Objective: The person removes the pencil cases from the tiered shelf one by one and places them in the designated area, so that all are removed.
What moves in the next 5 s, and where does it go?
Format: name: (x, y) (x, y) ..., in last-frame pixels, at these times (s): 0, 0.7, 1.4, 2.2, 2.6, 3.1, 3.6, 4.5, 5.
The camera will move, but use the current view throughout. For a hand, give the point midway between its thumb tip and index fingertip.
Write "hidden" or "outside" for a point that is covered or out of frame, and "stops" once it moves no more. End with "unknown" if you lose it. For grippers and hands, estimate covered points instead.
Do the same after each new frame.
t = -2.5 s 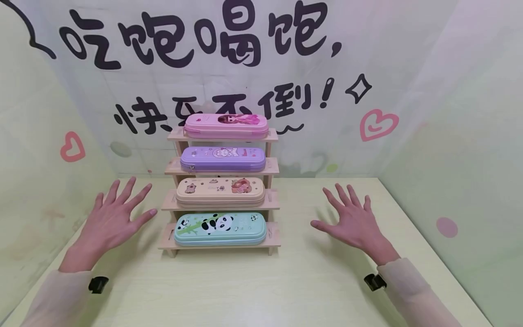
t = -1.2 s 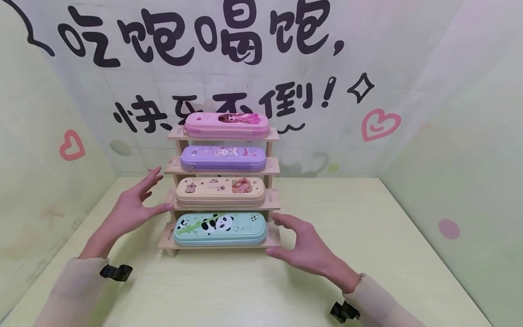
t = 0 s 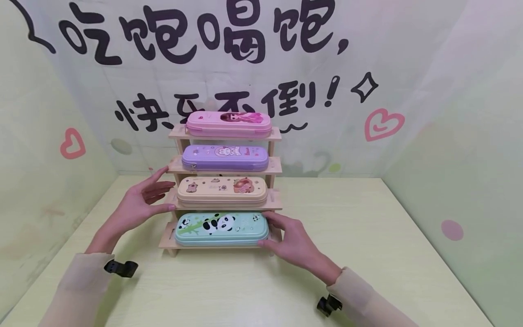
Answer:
mint green panda pencil case: (221, 228) (221, 229) (227, 230) (231, 233) (235, 235) (248, 238) (267, 238) (325, 230) (336, 217)
right hand: (259, 230) (255, 229) (258, 232) (261, 236) (265, 236) (278, 236) (298, 237) (357, 230) (366, 218)

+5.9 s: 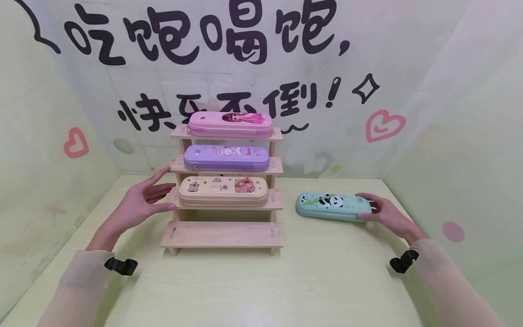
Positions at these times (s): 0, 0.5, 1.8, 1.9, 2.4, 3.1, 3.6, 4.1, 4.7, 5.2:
mint green panda pencil case: (333, 206) (331, 203) (328, 196) stops
right hand: (359, 206) (356, 203) (353, 195) (352, 194) (350, 192) (353, 194) (340, 202) (307, 203) (274, 197) (264, 191)

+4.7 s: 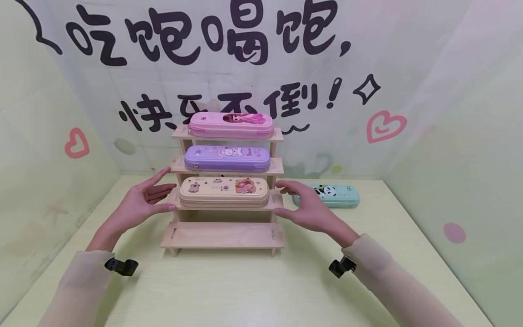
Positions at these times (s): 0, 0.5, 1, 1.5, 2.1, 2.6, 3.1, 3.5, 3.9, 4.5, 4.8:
cream cartoon pencil case: (224, 192) (224, 192) (224, 191) (224, 192) (223, 192) (228, 195) (229, 195) (231, 196) (232, 196) (237, 199) (243, 199)
right hand: (275, 198) (264, 192) (260, 190) (257, 193) (254, 192) (259, 194) (259, 194) (261, 195) (261, 196) (265, 199) (272, 199)

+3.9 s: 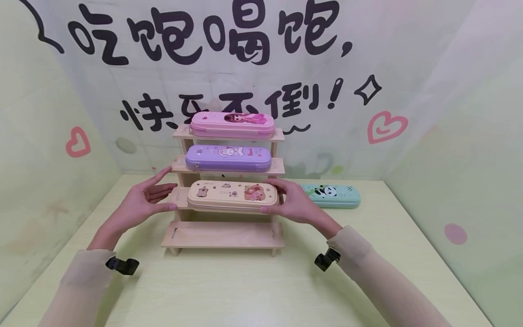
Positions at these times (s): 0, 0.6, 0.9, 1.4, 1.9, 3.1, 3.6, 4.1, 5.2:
cream cartoon pencil case: (233, 196) (238, 199) (244, 199) (254, 205) (278, 209) (338, 218) (337, 215) stops
right hand: (261, 196) (266, 198) (273, 199) (285, 203) (309, 209) (368, 219) (364, 217) (365, 218) (361, 216)

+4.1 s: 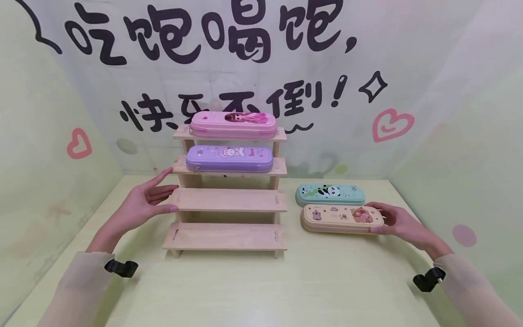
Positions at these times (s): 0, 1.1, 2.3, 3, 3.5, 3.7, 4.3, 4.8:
right hand: (370, 219) (366, 217) (365, 214) (367, 213) (343, 196) (327, 189) (285, 170) (268, 161)

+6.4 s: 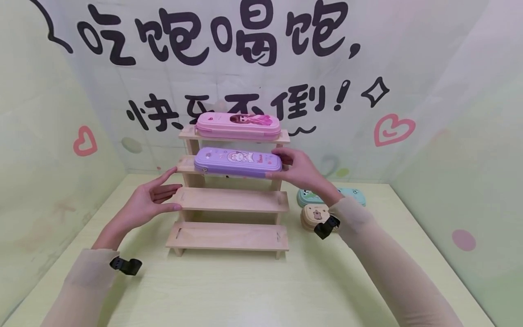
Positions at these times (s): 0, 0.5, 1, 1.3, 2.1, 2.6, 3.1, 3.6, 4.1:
purple cartoon pencil case: (238, 162) (239, 162) (241, 164) (244, 164) (261, 172) (275, 182) (293, 198) (318, 214) (343, 229)
right hand: (269, 164) (269, 164) (271, 165) (273, 165) (291, 173) (306, 184) (327, 199) (353, 216) (377, 232)

